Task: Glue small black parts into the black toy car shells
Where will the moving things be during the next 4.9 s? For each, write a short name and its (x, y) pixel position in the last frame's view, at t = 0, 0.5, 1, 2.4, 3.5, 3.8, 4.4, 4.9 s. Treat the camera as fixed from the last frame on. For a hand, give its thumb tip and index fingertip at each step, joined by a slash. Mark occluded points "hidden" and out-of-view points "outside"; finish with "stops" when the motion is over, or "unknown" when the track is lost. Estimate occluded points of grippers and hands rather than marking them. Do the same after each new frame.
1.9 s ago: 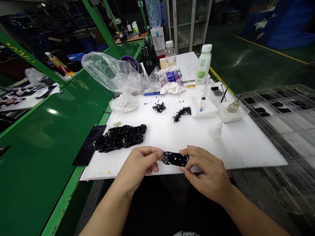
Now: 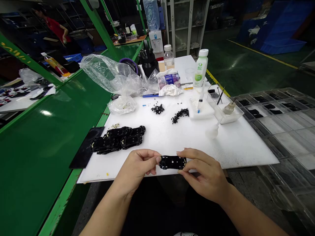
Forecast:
black toy car shell: (173, 163) (165, 159) (163, 162) (162, 162) (171, 166) (173, 164) (183, 160) (188, 161)
thin metal applicator stick: (233, 102) (238, 96) (308, 99) (281, 88) (234, 102) stops
left hand: (163, 157)/(161, 160) (156, 153)/(155, 157) (153, 156)/(152, 159) (152, 154)/(152, 158) (156, 159)/(156, 161) (157, 159)/(158, 159) (154, 111)/(153, 108) (153, 113)/(151, 108)
right hand: (182, 170)/(184, 175) (239, 103)/(242, 98) (293, 105)/(296, 98) (279, 89)/(277, 92) (179, 179)/(179, 152) (177, 175)/(178, 151) (186, 173)/(186, 155) (191, 174)/(189, 155)

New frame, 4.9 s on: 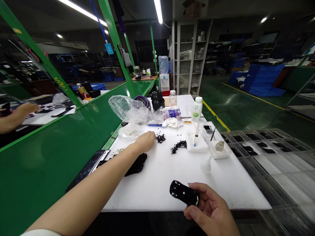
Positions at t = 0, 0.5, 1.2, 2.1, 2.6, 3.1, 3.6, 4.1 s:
black toy car shell: (185, 193) (191, 196) (188, 194) (192, 195) (192, 194) (192, 193) (193, 195) (191, 198)
small black plastic part: hidden (163, 188) (163, 188) (163, 188) (166, 189) (169, 190) (173, 191) (175, 195)
left hand: (157, 142)/(156, 137) (155, 186)/(159, 190) (160, 184)/(164, 187) (158, 190)/(162, 191) (166, 192)/(169, 194) (169, 190)/(171, 196) (171, 186)/(171, 197) (174, 190)/(175, 201)
right hand: (186, 206)/(186, 188) (195, 207)/(195, 189) (193, 205)/(192, 188) (195, 207)/(195, 187) (195, 207)/(195, 188) (197, 204)/(195, 186) (197, 209)/(196, 186) (196, 215)/(194, 191)

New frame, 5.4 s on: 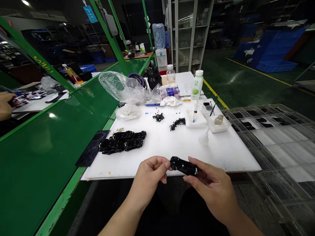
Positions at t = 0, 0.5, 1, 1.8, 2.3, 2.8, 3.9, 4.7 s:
black toy car shell: (184, 166) (184, 167) (184, 167) (173, 161) (171, 162) (176, 165) (173, 166) (171, 174)
thin metal applicator stick: (224, 114) (224, 114) (224, 114) (224, 114) (220, 113) (167, 185) (296, 120) (218, 114)
left hand: (170, 161)/(170, 167) (170, 162)/(170, 168) (170, 161)/(170, 166) (161, 157)/(162, 166) (158, 159)/(161, 166) (163, 162)/(169, 169) (160, 161)/(164, 172) (158, 163)/(162, 175)
right hand: (188, 178)/(186, 160) (188, 178)/(187, 159) (187, 178)/(188, 160) (243, 130)/(241, 125) (225, 110)/(228, 112) (184, 187)/(180, 184) (274, 118)/(276, 117) (212, 145)/(213, 131)

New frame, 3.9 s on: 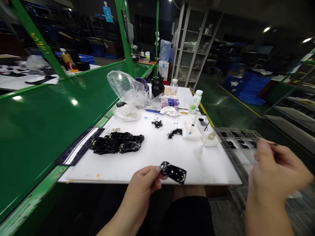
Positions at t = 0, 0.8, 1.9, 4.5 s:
black toy car shell: (173, 172) (173, 179) (175, 180) hidden
thin metal applicator stick: (272, 144) (217, 131) (217, 131) hidden
left hand: (161, 166)/(164, 177) (162, 167)/(163, 180) (163, 170)/(164, 181) (76, 141)/(80, 136)
right hand: (257, 141)/(257, 140) (211, 156)/(210, 144) (175, 191)/(172, 174) (197, 152)/(203, 144)

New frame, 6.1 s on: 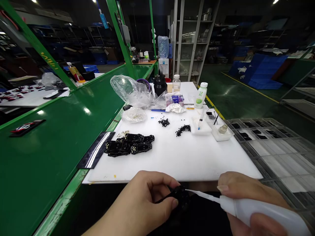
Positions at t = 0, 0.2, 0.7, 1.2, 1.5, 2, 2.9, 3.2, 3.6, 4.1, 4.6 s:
black toy car shell: (178, 200) (178, 202) (179, 202) (180, 201) (179, 201) (177, 195) (176, 193) (170, 173) (173, 154) (172, 156) (169, 157)
white glue squeeze bottle: (261, 212) (252, 210) (247, 207) (246, 205) (245, 204) (249, 210) (246, 207) (224, 164) (214, 146) stops
left hand: (174, 199)/(174, 187) (174, 203)/(176, 190) (174, 202)/(176, 188) (174, 203)/(176, 190) (174, 203)/(176, 189) (175, 196)/(175, 183) (175, 195)/(176, 183) (171, 173)/(171, 170) (169, 152)/(167, 156) (175, 131)/(175, 132) (178, 133)/(176, 132)
right hand: (251, 218)/(222, 192) (244, 207)/(220, 193) (232, 197)/(217, 190) (232, 197)/(217, 189) (233, 199)/(219, 190) (241, 204)/(219, 192) (238, 202)/(219, 191) unknown

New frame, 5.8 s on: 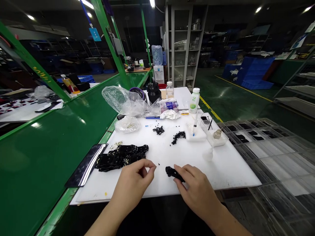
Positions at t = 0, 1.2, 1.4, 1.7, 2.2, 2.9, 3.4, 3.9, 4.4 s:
black toy car shell: (175, 174) (174, 184) (175, 184) (178, 180) (176, 183) (177, 189) (175, 191) (174, 194) (173, 194)
small black plastic part: hidden hidden hidden hidden (150, 172) (162, 183) (162, 185) (162, 189) (161, 189)
left hand: (156, 166)/(156, 169) (161, 172)/(163, 170) (158, 168)/(161, 167) (152, 170)/(153, 169) (150, 172)/(150, 171) (162, 182)/(160, 177) (162, 185)/(162, 184) (161, 189)/(163, 192) (161, 189)/(162, 190)
right hand: (179, 178)/(173, 166) (175, 195)/(173, 176) (175, 194)/(173, 175) (177, 187)/(176, 172) (177, 192)/(174, 175) (179, 195)/(173, 180) (179, 199)/(170, 183) (178, 203)/(169, 188) (177, 201)/(168, 186)

